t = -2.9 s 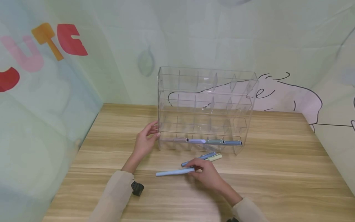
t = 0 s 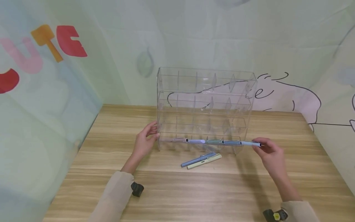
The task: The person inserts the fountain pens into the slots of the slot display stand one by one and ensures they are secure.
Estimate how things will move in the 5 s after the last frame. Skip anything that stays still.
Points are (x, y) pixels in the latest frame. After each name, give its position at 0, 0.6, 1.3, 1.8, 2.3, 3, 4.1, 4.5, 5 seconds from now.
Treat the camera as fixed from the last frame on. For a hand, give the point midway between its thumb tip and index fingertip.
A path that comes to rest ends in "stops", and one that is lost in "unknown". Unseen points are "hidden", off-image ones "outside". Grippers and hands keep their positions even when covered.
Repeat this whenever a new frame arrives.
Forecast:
right hand: (245, 143) (241, 143) (245, 140) (244, 141) (243, 142) (242, 152) (205, 161) (205, 162) (206, 164)

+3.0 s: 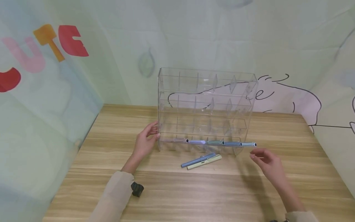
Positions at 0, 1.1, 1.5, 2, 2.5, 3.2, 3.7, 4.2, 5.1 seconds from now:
pale green fountain pen: (204, 162) (204, 162) (204, 162) (205, 166) (205, 166) (205, 171) (206, 171) (207, 147) (186, 118)
right hand: (243, 153) (205, 162) (205, 162) (206, 165) (207, 165) (207, 170) (209, 169) (212, 150) (188, 119)

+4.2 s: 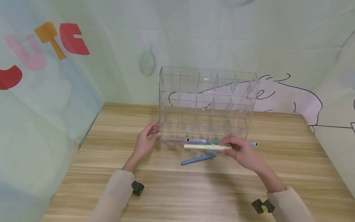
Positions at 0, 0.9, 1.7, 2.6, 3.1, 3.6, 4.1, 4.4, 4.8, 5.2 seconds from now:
pale green fountain pen: (207, 147) (187, 117) (182, 120) (177, 121) stops
right hand: (213, 149) (189, 118) (179, 119) (180, 119) (181, 120) (181, 120) (182, 120) (188, 121) (196, 138) (201, 154)

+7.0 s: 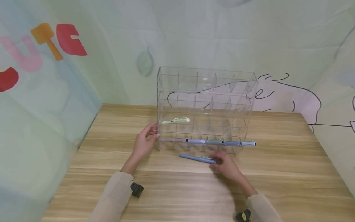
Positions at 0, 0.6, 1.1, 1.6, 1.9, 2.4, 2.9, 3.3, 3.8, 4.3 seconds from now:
darker blue fountain pen: (199, 159) (199, 162) (199, 164) (199, 161) (204, 148) (210, 123) (199, 120) (195, 122) (192, 122) hidden
right hand: (202, 161) (204, 163) (204, 163) (204, 157) (210, 145) (216, 122) (203, 121) (197, 122) (195, 121) unknown

